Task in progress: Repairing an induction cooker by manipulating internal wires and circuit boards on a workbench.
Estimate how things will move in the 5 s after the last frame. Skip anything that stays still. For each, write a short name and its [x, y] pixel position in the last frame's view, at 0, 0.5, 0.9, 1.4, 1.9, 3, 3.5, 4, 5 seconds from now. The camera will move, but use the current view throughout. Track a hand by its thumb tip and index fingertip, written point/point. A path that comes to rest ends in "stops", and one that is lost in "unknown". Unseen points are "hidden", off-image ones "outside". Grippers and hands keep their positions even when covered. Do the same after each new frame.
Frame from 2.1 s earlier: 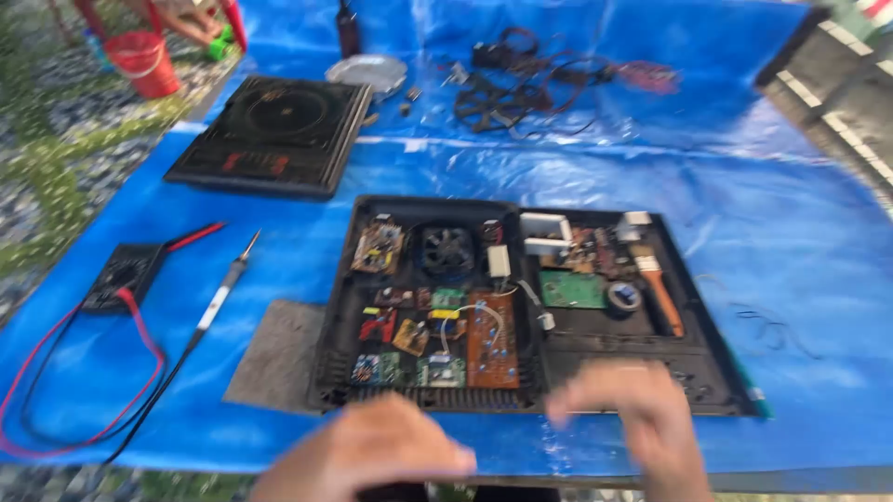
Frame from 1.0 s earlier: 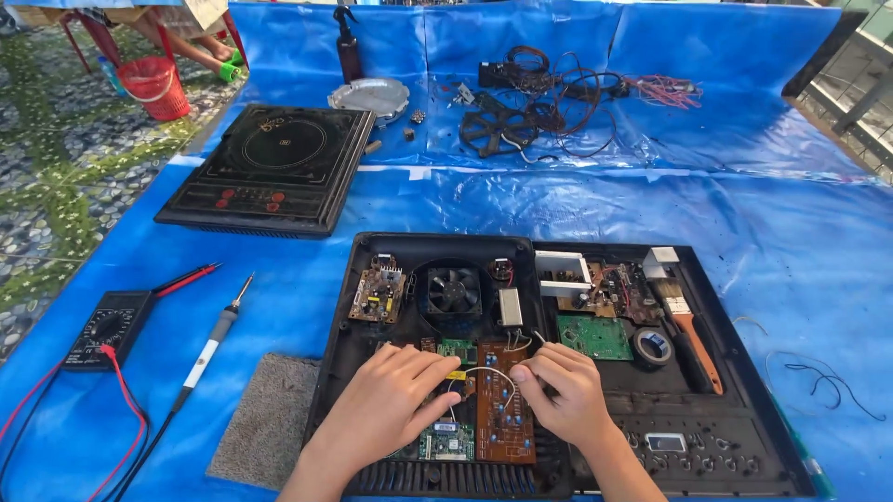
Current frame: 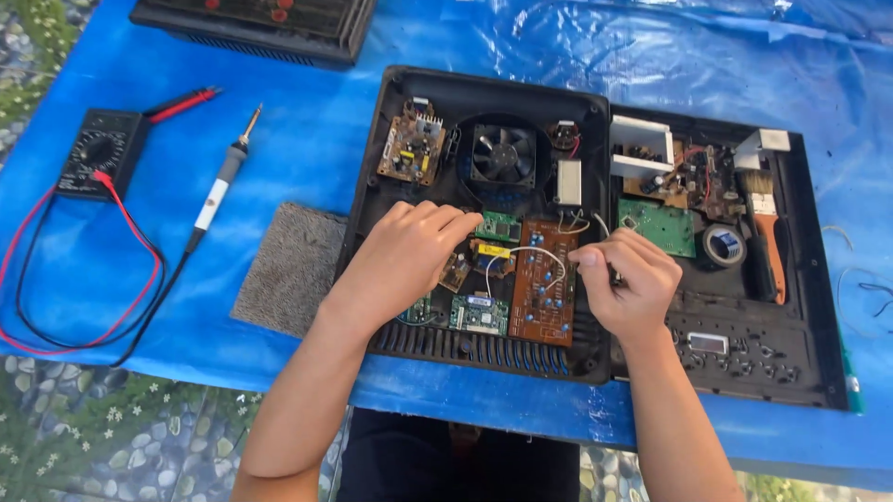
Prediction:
left hand: [446, 246]/[478, 222] [444, 259]/[486, 245] [417, 251]/[456, 236] [446, 275]/[455, 255] [452, 269]/[454, 259] [452, 269]/[445, 260] [452, 268]/[444, 259] [457, 271]/[454, 259] [456, 267]/[452, 257]

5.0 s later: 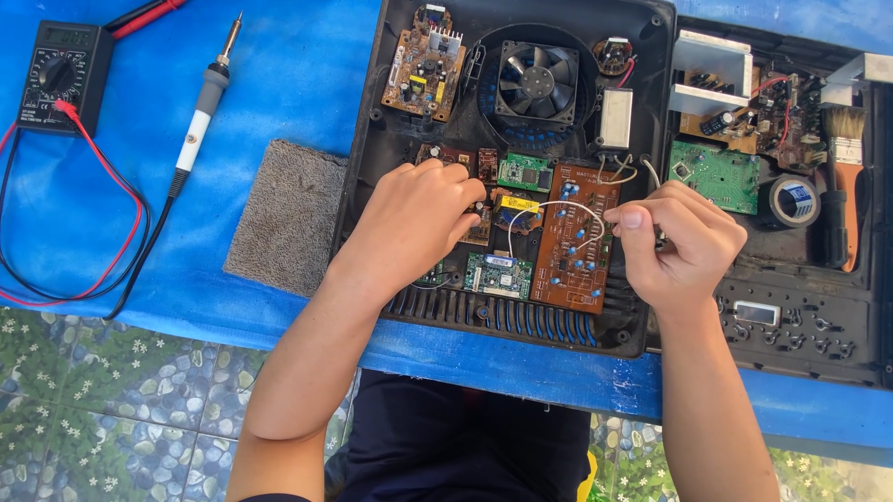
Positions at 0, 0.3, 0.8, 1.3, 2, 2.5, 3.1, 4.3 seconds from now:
left hand: [472, 220]/[468, 208] [469, 219]/[469, 197] [456, 223]/[397, 267] [457, 223]/[405, 258] [458, 225]/[410, 260] [451, 218]/[399, 257] stops

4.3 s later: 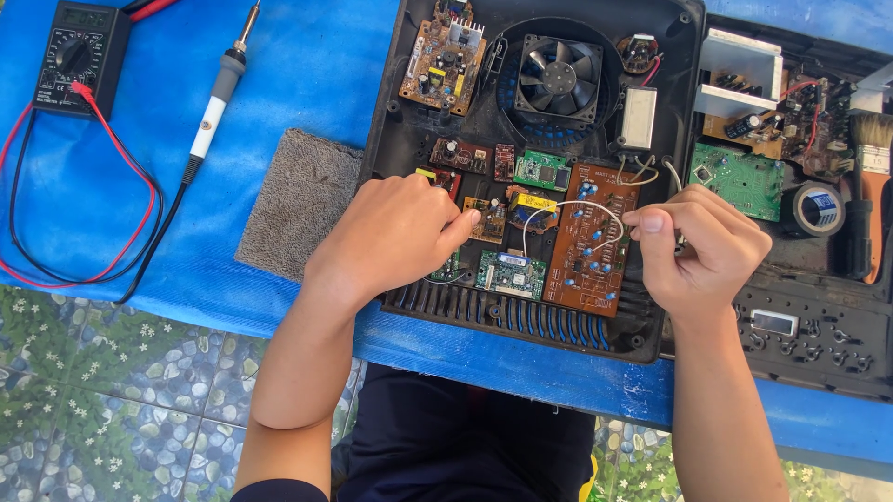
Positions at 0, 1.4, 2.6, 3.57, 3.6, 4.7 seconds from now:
left hand: [475, 214]/[417, 252] [486, 214]/[481, 217] [473, 196]/[479, 215] [479, 198]/[478, 217] [478, 198]/[478, 217] [491, 203]/[482, 208]
right hand: [654, 208]/[629, 221] [655, 210]/[633, 224] [652, 214]/[628, 226] [651, 214]/[630, 227] [651, 213]/[629, 228] [538, 215]/[542, 197]

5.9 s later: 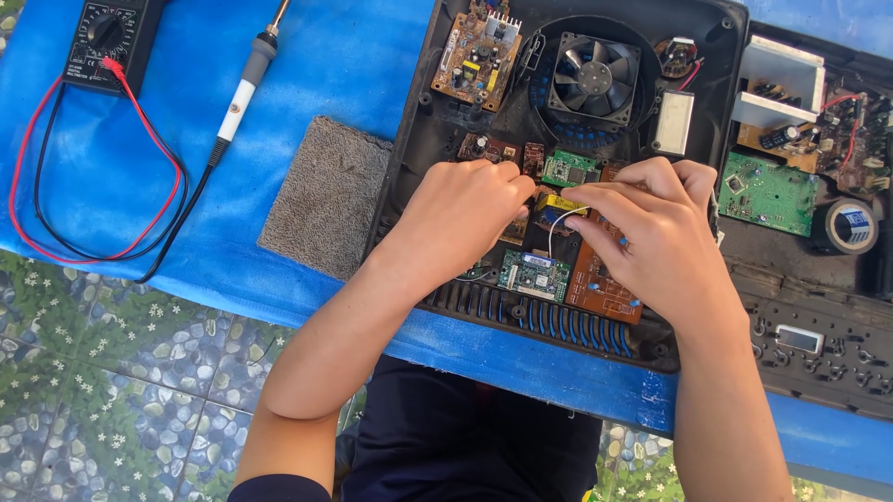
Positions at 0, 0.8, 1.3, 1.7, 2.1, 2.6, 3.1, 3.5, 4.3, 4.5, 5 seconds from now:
white jumper wire: [575, 211] [577, 212] [616, 202] [616, 202] [616, 202] [616, 202] [616, 202] [616, 202] hidden hidden hidden
left hand: [521, 212]/[510, 206] [485, 201]/[509, 206] [472, 155]/[482, 137] [467, 205]/[462, 149] [466, 209]/[463, 154] [470, 210]/[462, 158] [470, 207]/[462, 158] [470, 208]/[462, 158] [472, 208]/[457, 167] [480, 208]/[458, 167] [530, 173]/[515, 151]
right hand: [568, 225]/[566, 197] [568, 222]/[568, 199] [590, 214]/[658, 134] [602, 213]/[646, 159] [614, 215]/[655, 163] [617, 215]/[660, 163] [619, 214]/[661, 161] [619, 217]/[661, 162] [620, 215]/[662, 167] [615, 217]/[657, 170] outside/[880, 270]

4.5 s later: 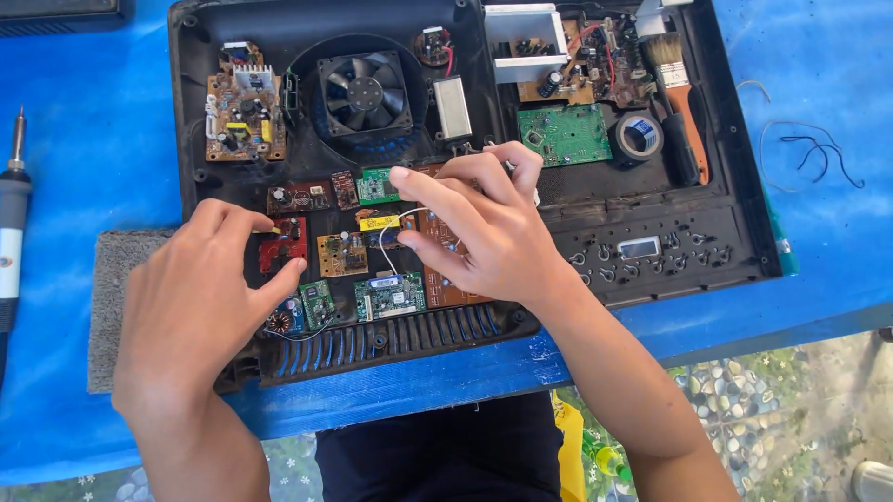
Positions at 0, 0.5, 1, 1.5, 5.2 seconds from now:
left hand: [299, 262]/[264, 230] [310, 219]/[286, 204] [315, 211]/[304, 230] [315, 208]/[308, 219] [324, 346]/[335, 276]
right hand: [398, 230]/[400, 179] [604, 117]/[625, 187] [530, 206]/[543, 190] [542, 179]/[554, 196] [576, 366]/[541, 321]

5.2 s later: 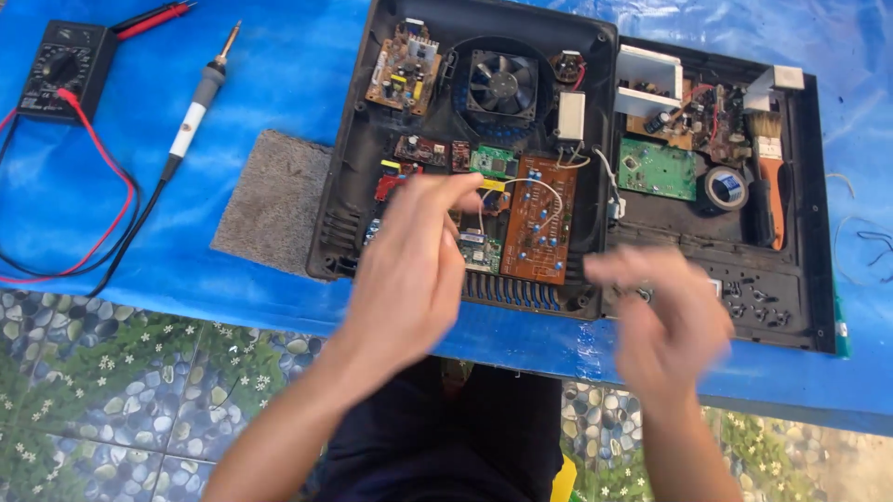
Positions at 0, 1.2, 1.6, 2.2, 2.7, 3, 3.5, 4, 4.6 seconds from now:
white jumper wire: [527, 180] [517, 199] [519, 212] [529, 209] stops
left hand: [449, 236]/[479, 183] [465, 211]/[485, 195] [463, 221]/[488, 206] [466, 232]/[480, 223] [470, 229]/[485, 218] [470, 226]/[484, 217] [470, 225]/[485, 215] [477, 233]/[479, 219] [477, 234]/[480, 216]
right hand: [646, 318]/[624, 275] [547, 208]/[534, 207] [555, 216]/[540, 217] [557, 207]/[544, 204] [563, 205]/[549, 199] [559, 208]/[544, 203] [563, 214]/[548, 197] [573, 209]/[546, 190] [569, 211]/[552, 189]

